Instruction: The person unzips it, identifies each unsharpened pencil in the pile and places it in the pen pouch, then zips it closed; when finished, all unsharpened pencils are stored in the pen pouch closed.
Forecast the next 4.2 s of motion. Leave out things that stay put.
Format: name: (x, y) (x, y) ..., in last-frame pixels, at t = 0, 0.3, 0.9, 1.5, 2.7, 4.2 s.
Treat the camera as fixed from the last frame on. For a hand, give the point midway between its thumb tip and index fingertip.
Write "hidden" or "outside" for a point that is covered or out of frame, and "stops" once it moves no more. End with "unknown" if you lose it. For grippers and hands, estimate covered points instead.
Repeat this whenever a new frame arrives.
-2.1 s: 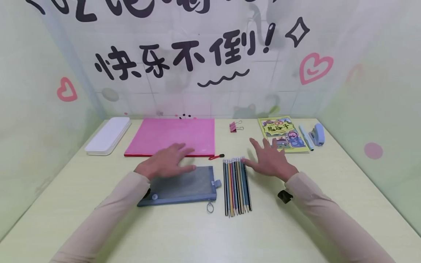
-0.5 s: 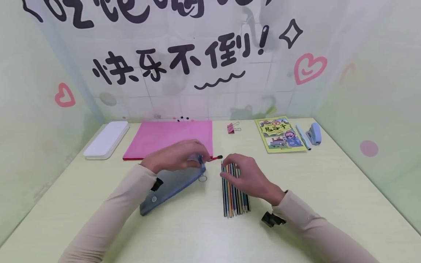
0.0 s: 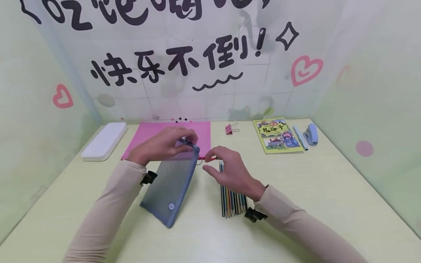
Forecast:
blue mesh pen pouch: (171, 184) (181, 194) (185, 192) (185, 188) (183, 184) (195, 195)
left hand: (195, 150) (200, 151) (199, 148) (192, 142) (192, 139) (193, 162)
right hand: (205, 164) (204, 160) (203, 165) (202, 178) (200, 179) (207, 172)

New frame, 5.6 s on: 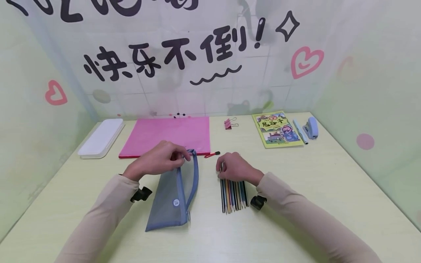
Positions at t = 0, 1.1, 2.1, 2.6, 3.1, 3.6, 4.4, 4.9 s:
blue mesh pen pouch: (174, 194) (175, 194) (182, 191) stops
black unsharpened pencil: (221, 188) (214, 185) (195, 172) (191, 187) (193, 186) hidden hidden hidden
teal sharpened pencil: hidden (226, 196) (226, 196) (226, 196) (226, 196) (226, 196) (219, 187) (217, 190)
left hand: (186, 162) (187, 162) (189, 155) (192, 157) (193, 156) (190, 155) stops
right hand: (218, 176) (208, 172) (192, 166) (191, 166) (192, 166) (209, 170) (222, 184) (219, 180)

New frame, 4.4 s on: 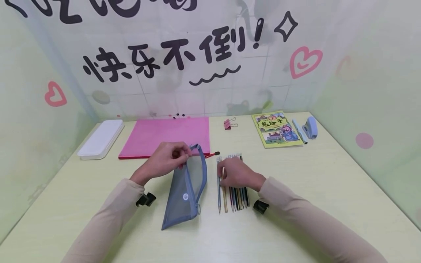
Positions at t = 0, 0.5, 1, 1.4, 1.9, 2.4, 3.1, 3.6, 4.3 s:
yellow unsharpened pencil: (224, 190) (224, 188) (208, 167) (196, 166) (194, 178) (192, 187) hidden hidden hidden
right hand: (221, 184) (219, 180) (207, 158) (195, 163) (194, 172) (191, 172) (220, 173) (231, 178) (231, 179)

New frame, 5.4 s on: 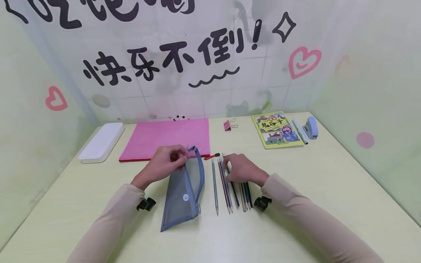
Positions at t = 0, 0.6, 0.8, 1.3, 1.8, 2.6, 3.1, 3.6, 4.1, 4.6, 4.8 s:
black unsharpened pencil: (232, 183) (207, 162) (202, 163) (196, 171) hidden hidden hidden hidden hidden hidden hidden
yellow unsharpened pencil: (241, 191) hidden hidden hidden hidden (242, 189) (237, 189) (235, 190) (225, 181) (208, 169) (206, 166)
right hand: (226, 176) (206, 156) (202, 157) (195, 170) (200, 170) (236, 178) (235, 182) (230, 182) (221, 173) (206, 161) (204, 158)

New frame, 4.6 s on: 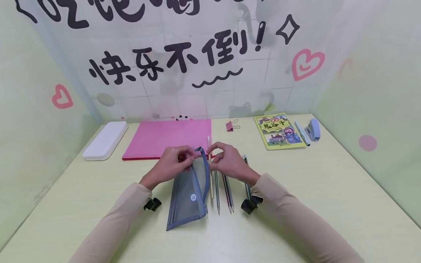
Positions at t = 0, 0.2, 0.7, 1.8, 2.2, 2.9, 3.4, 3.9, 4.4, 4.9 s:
yellow unsharpened pencil: (210, 168) (209, 165) (204, 163) (199, 177) hidden hidden hidden hidden hidden hidden
black unsharpened pencil: (253, 193) (253, 193) (253, 193) (253, 193) (253, 193) (253, 184) (253, 183) (253, 181) (232, 170) (217, 167)
right hand: (208, 161) (207, 157) (202, 159) (200, 172) (213, 166) (250, 175) (251, 181) (249, 177) (231, 166) (218, 159)

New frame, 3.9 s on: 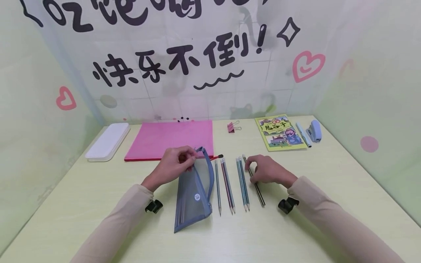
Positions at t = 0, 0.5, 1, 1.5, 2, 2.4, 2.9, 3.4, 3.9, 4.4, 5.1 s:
blue mesh pen pouch: (194, 191) (194, 192) (194, 192) (195, 192) (195, 192) (195, 192) (195, 192) (195, 188) (194, 187) (193, 186) (195, 182)
black unsharpened pencil: (255, 182) (234, 171) (218, 168) (210, 163) (205, 170) (202, 177) hidden hidden hidden hidden hidden
left hand: (196, 160) (199, 160) (200, 161) (200, 160) (200, 160) (200, 160) (199, 159) (197, 157) (192, 156) (193, 155) (193, 191)
right hand: (250, 177) (233, 167) (220, 160) (210, 163) (205, 173) (205, 173) (211, 184) (209, 206) (207, 198) (205, 204) (205, 199)

